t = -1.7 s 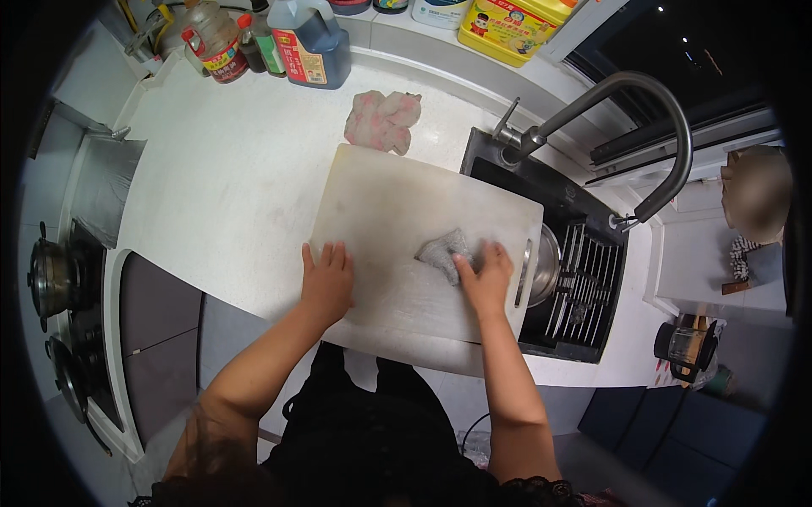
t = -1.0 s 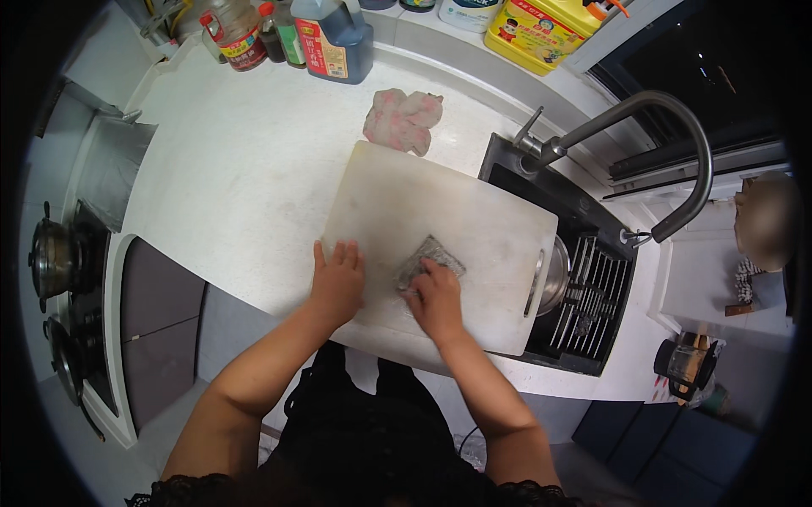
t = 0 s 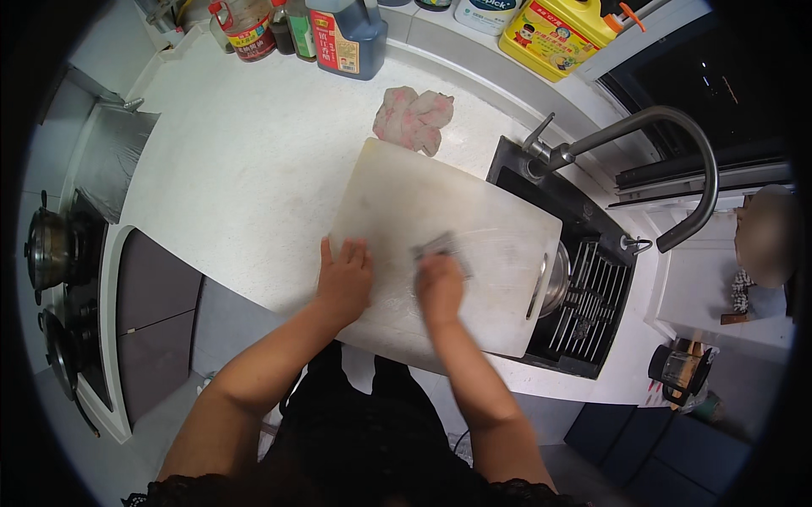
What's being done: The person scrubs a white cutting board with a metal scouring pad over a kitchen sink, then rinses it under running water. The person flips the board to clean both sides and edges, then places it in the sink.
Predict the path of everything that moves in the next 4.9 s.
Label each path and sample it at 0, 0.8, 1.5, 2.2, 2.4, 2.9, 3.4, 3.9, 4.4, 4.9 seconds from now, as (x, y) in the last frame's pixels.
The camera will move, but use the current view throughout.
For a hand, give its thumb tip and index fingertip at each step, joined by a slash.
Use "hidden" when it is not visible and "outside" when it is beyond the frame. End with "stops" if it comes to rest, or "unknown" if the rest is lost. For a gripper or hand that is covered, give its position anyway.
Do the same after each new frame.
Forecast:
white cutting board: (444, 247) (439, 250) (425, 244) stops
gray metal scouring pad: (440, 256) (452, 218) (395, 266) (376, 228) (375, 241) (376, 237) (371, 221) (384, 217) (386, 202) (390, 198)
left hand: (365, 299)/(364, 253) (365, 304)/(360, 252) (360, 309)/(356, 283) (362, 309)/(361, 280) (362, 307)/(360, 280) (357, 305)/(357, 279) (349, 308)/(351, 284) stops
right hand: (426, 260)/(428, 263) (439, 234)/(440, 231) (384, 281)/(380, 270) (365, 235)/(373, 232) (369, 247)/(376, 245) (368, 244)/(375, 242) (360, 228)/(370, 228) (375, 220)/(382, 220) (379, 202)/(387, 202) (381, 197)/(389, 199)

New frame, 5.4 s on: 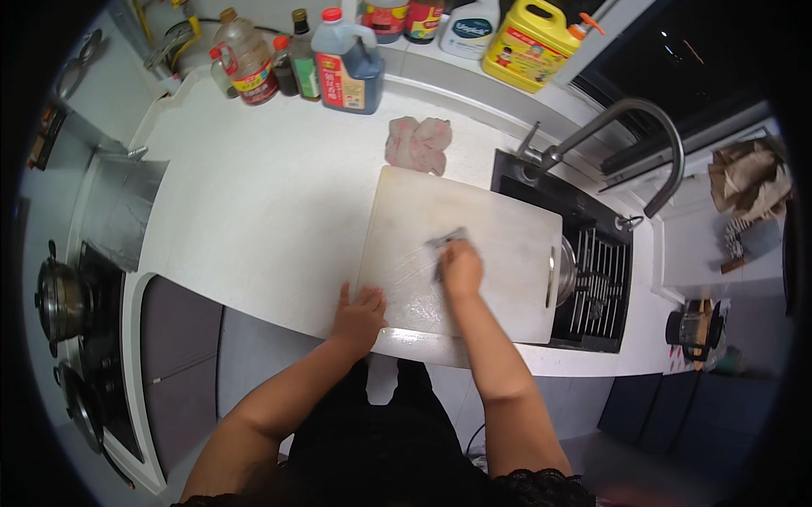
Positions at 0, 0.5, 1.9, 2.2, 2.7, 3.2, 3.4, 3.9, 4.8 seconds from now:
gray metal scouring pad: (448, 245) (487, 245) (496, 266) (539, 259) (537, 255) (543, 256) hidden hidden hidden
left hand: (382, 325)/(382, 303) (398, 329)/(394, 281) (383, 328)/(376, 282) unknown
right hand: (444, 253)/(448, 254) (482, 250)/(483, 258) (485, 278)/(488, 282) (534, 265)/(536, 270) (527, 258)/(532, 261) (535, 261)/(539, 260) (531, 287)/(536, 285) (532, 287)/(537, 283) (538, 291)/(540, 282)

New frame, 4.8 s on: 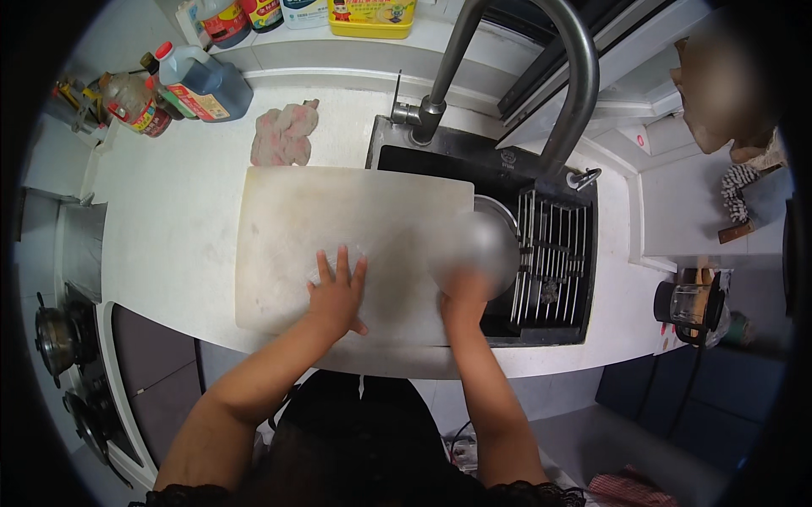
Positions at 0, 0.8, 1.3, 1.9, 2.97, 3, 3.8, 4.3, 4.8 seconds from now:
white cutting board: hidden (350, 253) (359, 254) (359, 254) (351, 253) (351, 254) (361, 254) (376, 254) (376, 257)
gray metal scouring pad: hidden (427, 248) (500, 250) (460, 230) (489, 248) (489, 248) (485, 241) (462, 231) (447, 228)
right hand: (454, 278)/(454, 267) (414, 266)/(415, 265) (520, 251)/(507, 239) (498, 220)/(465, 212) (507, 245)/(497, 241) (507, 246)/(497, 243) (481, 239)/(476, 241) (456, 245)/(461, 233) (435, 240)/(448, 223)

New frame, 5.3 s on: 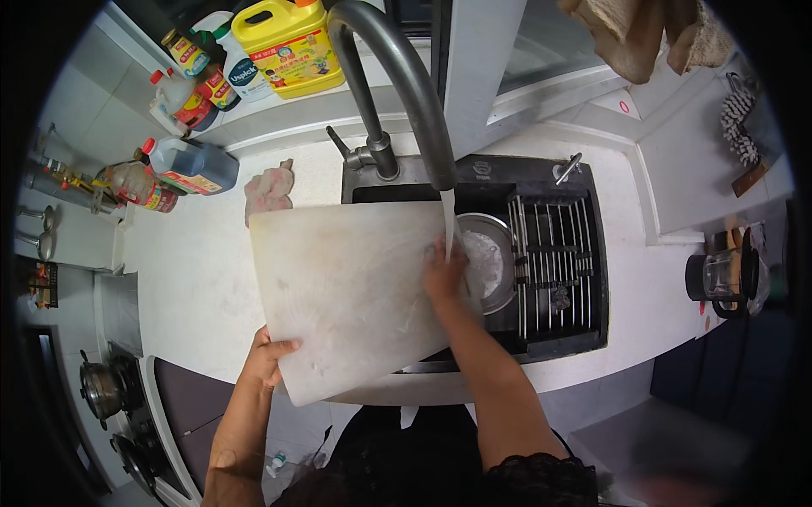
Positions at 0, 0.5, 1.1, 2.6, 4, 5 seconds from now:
white cutting board: (362, 294) (377, 289) (411, 278) (392, 278) (382, 291) (444, 295)
gray metal scouring pad: (434, 255) (408, 229) (357, 181) (366, 226) (440, 285) (585, 271)
left hand: (299, 345)/(298, 318) (306, 343)/(313, 316) (347, 327)/(355, 298) (333, 333)/(342, 304) (313, 324)/(320, 305) (324, 319)/(343, 305)
right hand: (427, 258)/(436, 237) (433, 232)/(439, 213) (346, 209)/(351, 169) (352, 262)/(352, 225) (439, 308)/(447, 285) (571, 284)/(570, 287)

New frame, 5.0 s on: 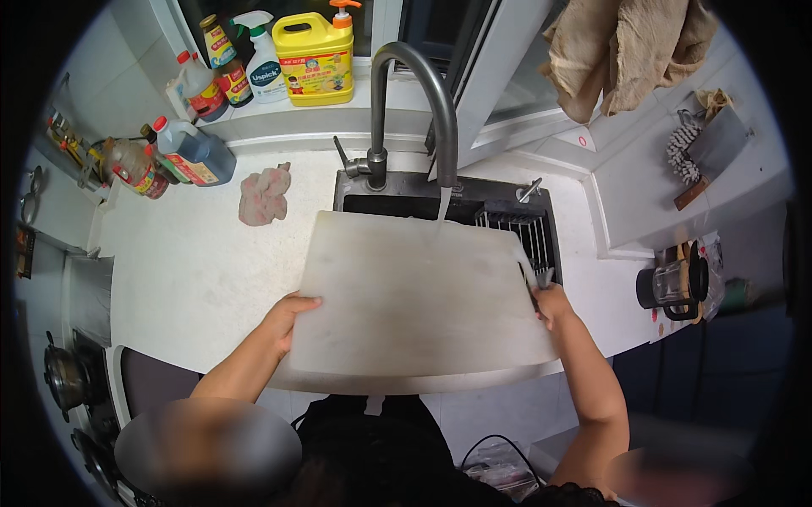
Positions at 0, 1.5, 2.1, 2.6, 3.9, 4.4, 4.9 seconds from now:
white cutting board: (419, 295) (494, 282) (490, 278) (490, 278) (491, 281) (502, 294) (493, 300)
gray metal scouring pad: (543, 278) (589, 274) (585, 267) (584, 267) (573, 274) (578, 289) (611, 311)
left hand: (320, 301)/(334, 293) (409, 237)/(406, 235) (344, 137)/(338, 132) (339, 140)/(331, 134) (447, 222)/(460, 228) (423, 292)/(416, 282) (397, 266)/(389, 285)
right hand: (531, 288)/(530, 292) (563, 272)/(562, 266) (559, 264)/(559, 258) (556, 269)/(557, 257) (538, 276)/(543, 254) (543, 289)/(544, 271) (586, 311)/(582, 308)

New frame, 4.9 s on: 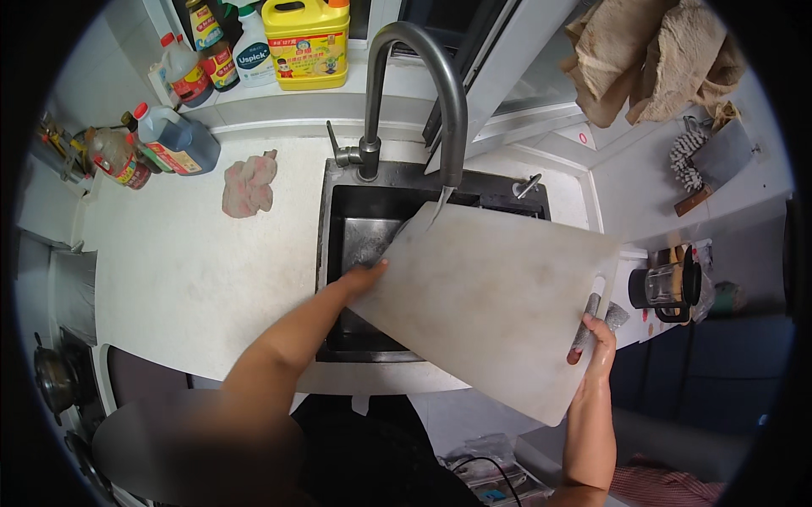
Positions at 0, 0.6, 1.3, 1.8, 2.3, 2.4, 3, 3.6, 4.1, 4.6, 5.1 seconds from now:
white cutting board: (488, 300) (461, 294) (422, 295) (357, 289) (309, 266) (307, 258) (334, 241) (394, 217) (428, 206) (492, 219) (507, 230)
gray metal scouring pad: (610, 318) (587, 307) (533, 289) hidden hidden hidden hidden hidden (538, 262) (613, 260) (627, 250)
left hand: (388, 260)/(379, 279) (355, 261)/(339, 275) (312, 284)/(303, 296) (213, 299)/(214, 316) (193, 335)/(194, 331) (192, 335)/(190, 329) (215, 313)/(209, 304) (267, 254)/(267, 243) (294, 226)/(295, 213) (369, 250)/(371, 231) (391, 227)/(396, 229)
right hand: (586, 317)/(581, 313) (571, 309)/(564, 309) (522, 296)/(518, 302) (459, 282)/(455, 282) (411, 270)/(409, 267) (410, 264)/(408, 261) (430, 262)/(432, 251) (484, 270)/(483, 257) (524, 265)/(522, 252) (594, 262)/(590, 253) (610, 258)/(606, 249)

